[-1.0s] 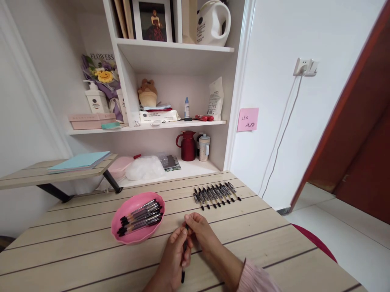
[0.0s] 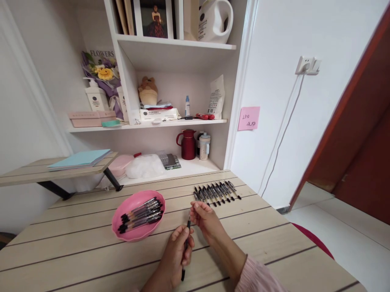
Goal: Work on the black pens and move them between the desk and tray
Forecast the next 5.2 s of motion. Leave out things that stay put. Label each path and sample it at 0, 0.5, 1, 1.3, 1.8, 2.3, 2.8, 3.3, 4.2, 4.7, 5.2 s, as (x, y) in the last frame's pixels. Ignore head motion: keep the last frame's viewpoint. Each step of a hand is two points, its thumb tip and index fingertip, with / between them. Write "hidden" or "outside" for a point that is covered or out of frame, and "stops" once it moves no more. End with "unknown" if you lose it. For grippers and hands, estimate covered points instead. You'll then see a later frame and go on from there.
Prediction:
black pen: (186, 247) (185, 247) (184, 247) (184, 246) (177, 233) (192, 198) (193, 196) (195, 199) stops
left hand: (190, 228)/(192, 234) (189, 228)/(192, 232) (188, 227)/(191, 232) (187, 227)/(190, 230) (176, 223)/(175, 220) (176, 221)/(180, 217) (177, 220)/(181, 217) (181, 221)/(178, 216) (137, 218)/(142, 216) (132, 220)/(136, 220) (121, 223)/(124, 223)
right hand: (195, 205)/(193, 206) (204, 205)/(201, 206) (200, 202)/(200, 204) (200, 206)/(200, 209) (188, 257)/(189, 259) (200, 209)/(198, 208) (199, 210)/(199, 206) (192, 239)/(191, 240) (184, 248)/(183, 249) stops

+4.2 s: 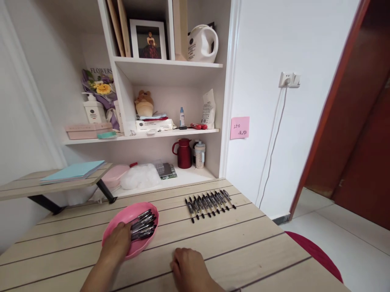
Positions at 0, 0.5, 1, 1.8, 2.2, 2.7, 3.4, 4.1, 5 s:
black pen: hidden hidden hidden (189, 252) (188, 260) (192, 271) (190, 265) (174, 245) (177, 246)
clear and black pen cap: hidden hidden hidden (196, 230) (194, 230) (209, 223) (207, 236) (183, 206) (185, 204)
small silver pen tip: hidden hidden hidden hidden hidden (197, 234) (192, 230) (175, 219) (177, 217)
left hand: (130, 232)/(134, 230) (124, 234)/(128, 235) (112, 238)/(115, 239) (193, 251)/(191, 254) (195, 245)/(197, 238) (196, 253)/(201, 250) (192, 249)/(195, 246) (175, 234)/(179, 231) (177, 234)/(181, 233)
right hand: (177, 265)/(176, 265) (177, 264)/(177, 265) (177, 263)/(177, 266) (197, 223)/(190, 226) (199, 221)/(190, 228) (212, 210)/(205, 214) (205, 244)/(207, 243) (186, 210)/(185, 205) (180, 212)/(183, 223)

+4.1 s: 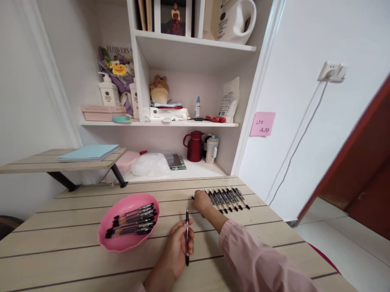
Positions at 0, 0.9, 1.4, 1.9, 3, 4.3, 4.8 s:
black pen: (187, 236) (189, 237) (190, 243) (190, 243) (189, 243) (187, 238) (182, 225)
small silver pen tip: (188, 210) (190, 209) hidden hidden (198, 208) hidden hidden
left hand: (188, 225)/(192, 223) (190, 225)/(193, 225) (194, 224)/(197, 231) (194, 225)/(196, 232) (192, 225)/(194, 230) (187, 222)/(189, 224) (178, 218)/(181, 215)
right hand: (197, 202)/(196, 197) (193, 204)/(195, 215) (192, 209)/(191, 217) (194, 209)/(192, 216) (201, 208)/(202, 210) (199, 217)/(199, 223) (193, 241)/(193, 246)

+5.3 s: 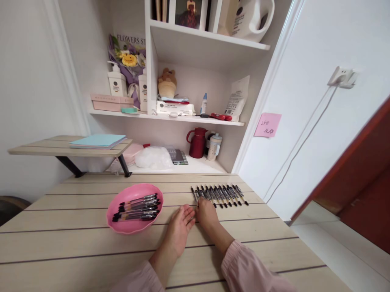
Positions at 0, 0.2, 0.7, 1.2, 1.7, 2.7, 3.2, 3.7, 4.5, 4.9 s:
left hand: (182, 207)/(188, 206) (183, 208)/(188, 207) (184, 209)/(187, 207) (163, 202)/(164, 198) (139, 213)/(140, 208) (189, 215)/(183, 216) (190, 221)/(185, 222) stops
right hand: (200, 209)/(198, 207) (200, 208)/(198, 206) (200, 212)/(199, 212) (183, 255)/(183, 257) (184, 255)/(183, 254) (200, 230)/(196, 220) (200, 227)/(196, 219) (201, 224)/(197, 217) (207, 227)/(204, 217) (208, 228)/(206, 216)

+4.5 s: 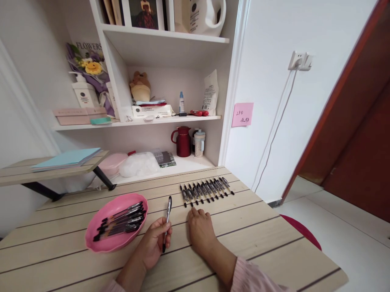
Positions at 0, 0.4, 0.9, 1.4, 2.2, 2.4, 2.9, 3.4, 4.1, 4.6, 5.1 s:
right hand: (194, 226)/(191, 217) (195, 228)/(193, 216) (197, 223)/(196, 214) (195, 226)/(192, 217) (209, 217)/(206, 211) (210, 216)/(208, 211) (213, 213)/(210, 209) (205, 220)/(201, 214) (202, 222)/(198, 215) (199, 221)/(196, 215) (194, 225)/(191, 219)

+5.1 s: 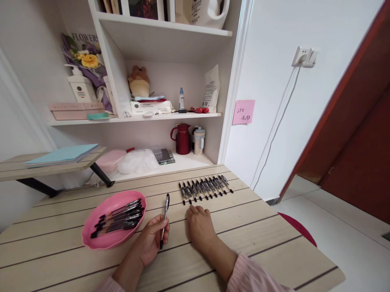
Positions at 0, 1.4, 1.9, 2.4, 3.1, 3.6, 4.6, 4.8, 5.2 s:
black pen: (165, 221) (164, 221) (168, 225) (171, 235) (166, 235) (162, 230) stops
clear and black pen cap: (168, 201) (167, 201) (174, 205) (184, 201) (197, 196) (172, 189) (172, 196) stops
left hand: (170, 221)/(167, 224) (170, 221)/(167, 224) (174, 227)/(173, 223) (179, 225)/(178, 232) (171, 222)/(174, 220) (166, 218)/(170, 217) stops
right hand: (193, 223)/(189, 217) (185, 224)/(182, 217) (177, 205)/(175, 211) unknown

